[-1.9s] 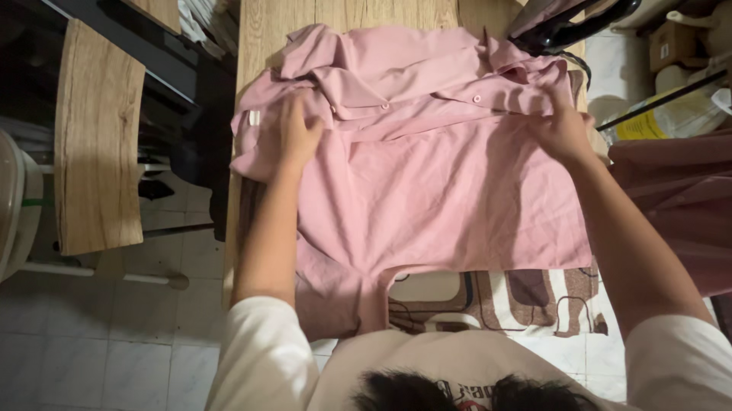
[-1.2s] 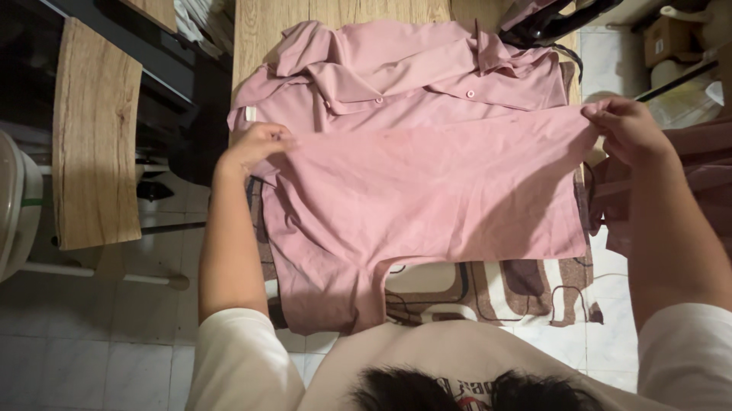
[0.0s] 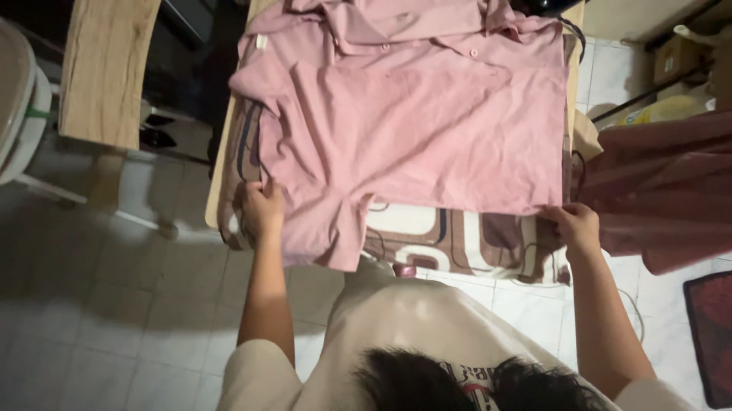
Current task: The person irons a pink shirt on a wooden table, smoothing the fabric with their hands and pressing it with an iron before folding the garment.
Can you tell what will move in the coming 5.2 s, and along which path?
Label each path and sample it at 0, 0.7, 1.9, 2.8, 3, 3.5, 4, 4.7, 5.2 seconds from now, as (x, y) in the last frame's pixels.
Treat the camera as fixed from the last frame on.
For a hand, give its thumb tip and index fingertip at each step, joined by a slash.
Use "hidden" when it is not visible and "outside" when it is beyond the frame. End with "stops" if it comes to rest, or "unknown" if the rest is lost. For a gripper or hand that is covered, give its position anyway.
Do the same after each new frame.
pink button-up shirt: (406, 105) (403, 122) (421, 117) (425, 98) (421, 102) (422, 112) (408, 120) (410, 142) (406, 150)
left hand: (276, 184)/(263, 187) (260, 206)/(260, 207) (326, 77)/(320, 59) (335, 93)/(315, 59) (328, 88)/(310, 69) (311, 78)/(300, 70) (380, 246)/(365, 217) (347, 251)/(341, 239) (263, 167)/(262, 160)
right hand: (548, 208)/(552, 211) (560, 233)/(570, 228) (582, 81)/(591, 87) (550, 132)/(559, 104) (506, 169)/(520, 146) (513, 211)/(529, 191) (515, 246)/(518, 230) (540, 267)/(528, 252) (352, 289)/(333, 261)

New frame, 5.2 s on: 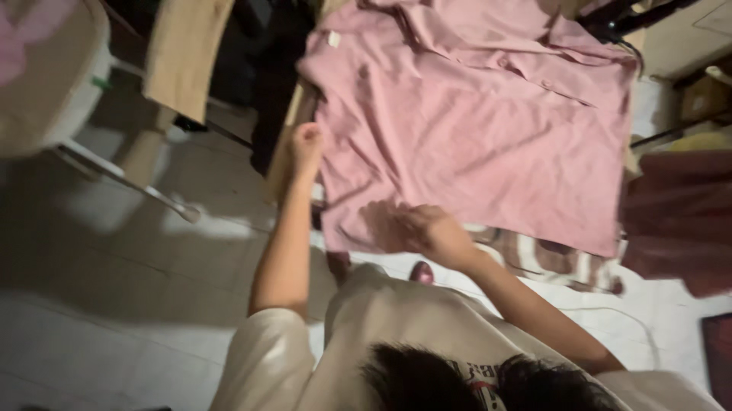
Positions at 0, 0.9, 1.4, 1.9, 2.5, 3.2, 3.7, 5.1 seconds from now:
pink button-up shirt: (467, 120) (435, 117) (442, 125) (429, 104) (465, 126) (472, 132) (470, 129) (459, 109)
left hand: (317, 133)/(316, 127) (300, 109)/(301, 108) (290, 104)/(283, 96) (421, 210)/(427, 192) (394, 211)/(401, 202) (352, 210)/(349, 198) (327, 202)/(322, 202) (352, 154)/(343, 125)
right hand: (409, 242)/(395, 211) (308, 203)/(315, 195) (496, 217)/(509, 213) (550, 243)/(563, 227) (605, 261)/(604, 253) (594, 254)/(592, 245) (490, 226)/(486, 207) (355, 133)/(359, 101)

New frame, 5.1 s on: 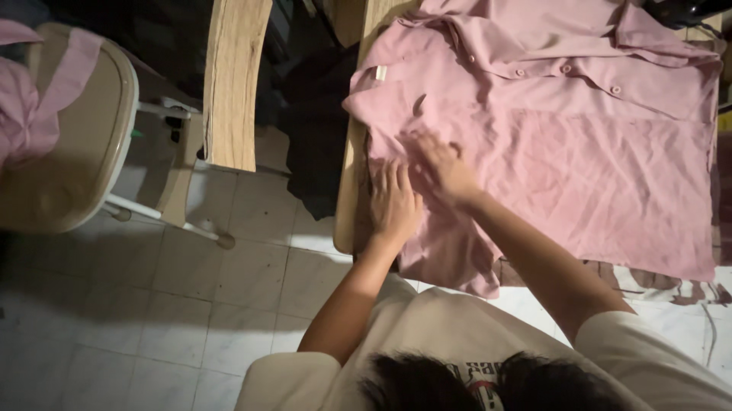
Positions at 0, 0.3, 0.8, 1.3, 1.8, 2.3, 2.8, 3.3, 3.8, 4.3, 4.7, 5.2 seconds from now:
pink button-up shirt: (538, 137) (539, 138) (534, 136) (518, 141) (514, 141) (508, 138) (497, 134) (475, 142) (488, 132) (480, 125) (472, 125) (472, 125)
left hand: (417, 192)/(403, 161) (415, 188)/(392, 158) (419, 183)/(407, 148) (420, 186)/(395, 148) (425, 194)/(402, 157) (476, 266)/(474, 248) (534, 205)/(535, 185) (522, 108)/(513, 89) (508, 77)/(494, 46) (568, 129)/(555, 94) (564, 143)/(550, 110) (594, 137)/(585, 103)
right hand: (418, 169)/(419, 134) (417, 160)/(408, 129) (419, 160)/(416, 127) (535, 164)/(559, 138) (667, 231)/(708, 222) (684, 241)/(729, 231) outside (703, 108)/(704, 108) (725, 99)/outside (723, 109)/(729, 97) (690, 155)/(708, 122) outside

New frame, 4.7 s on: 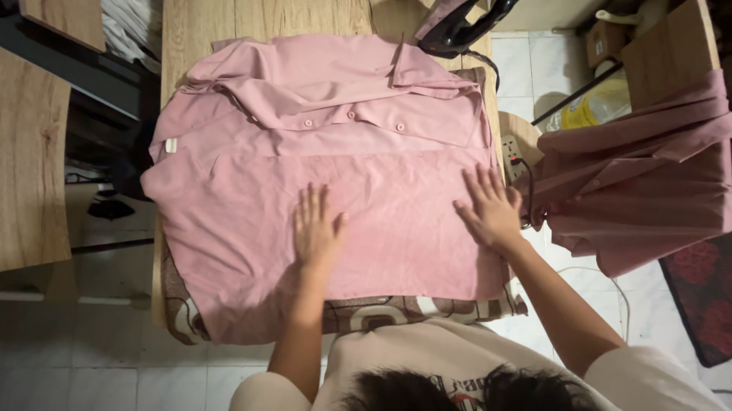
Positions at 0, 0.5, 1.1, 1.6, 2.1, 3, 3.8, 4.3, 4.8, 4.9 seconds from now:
black clothes iron: (460, 26) (460, 26) (455, 13) (520, 7) (576, 193) (433, 285) (429, 234) (427, 197) (431, 240) (429, 255)
left hand: (345, 211)/(324, 183) (371, 201)/(354, 171) (382, 193)/(363, 165) (380, 196)/(360, 165) (386, 238)/(375, 198) (353, 327)/(353, 304) (365, 320)/(356, 294) (367, 321)/(357, 292) (368, 327)/(354, 297) (367, 332)/(353, 299)
right hand: (456, 204)/(465, 169) (490, 118)/(515, 77) (463, 24)/(472, 6) (541, 4)/outside (598, 193)/(602, 177) (417, 290)/(442, 269) (411, 228)/(420, 204) (412, 187)/(423, 164) (417, 240)/(418, 229) (414, 257)/(420, 232)

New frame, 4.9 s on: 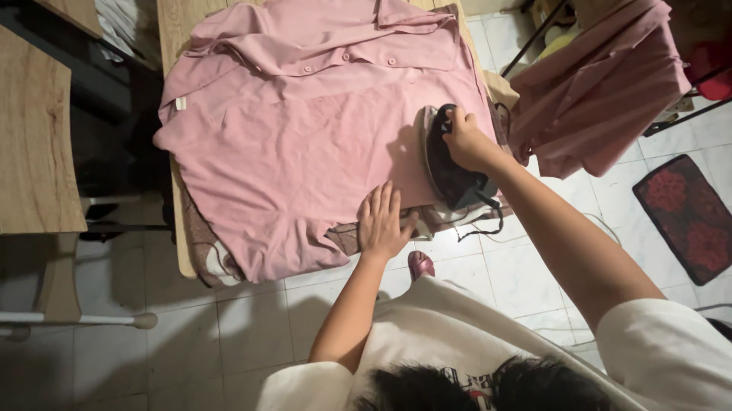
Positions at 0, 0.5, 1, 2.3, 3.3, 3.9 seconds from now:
black clothes iron: (454, 158) (479, 192) (484, 153) (490, 172) (454, 103) (462, 127)
left hand: (415, 214)/(395, 188) (410, 217)/(393, 191) (404, 206)/(397, 187) (401, 199)/(394, 180) (405, 194)/(398, 174) (399, 200)/(394, 177)
right hand: (445, 141)/(447, 116) (477, 177)/(478, 152) (478, 133)/(483, 108) (496, 162)/(506, 152) (447, 85)/(447, 84) (461, 108)/(467, 83)

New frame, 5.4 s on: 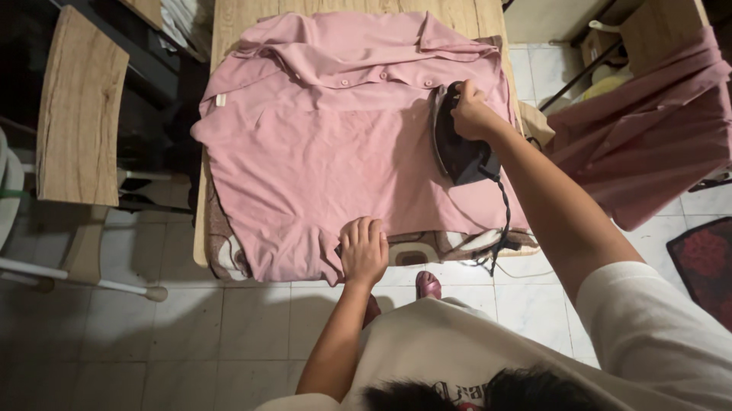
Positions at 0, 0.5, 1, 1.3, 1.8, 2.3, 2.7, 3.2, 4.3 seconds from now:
black clothes iron: (462, 134) (453, 196) (441, 220) (442, 186) (435, 141) (441, 132) (440, 192) (421, 225) (415, 134)
left hand: (383, 234)/(379, 221) (379, 237)/(373, 220) (365, 238)/(367, 228) (363, 227)/(365, 215) (377, 197)/(377, 186) (366, 200)/(364, 186) (347, 218)/(348, 202) (341, 224)/(338, 200) (357, 214)/(342, 184)
right hand: (456, 119)/(458, 113) (449, 180)/(452, 159) (436, 207)/(440, 201) (435, 169)/(443, 161) (433, 125)/(433, 121) (439, 111)/(443, 92) (435, 177)/(442, 170) (417, 207)/(425, 181) (410, 110)/(414, 89)

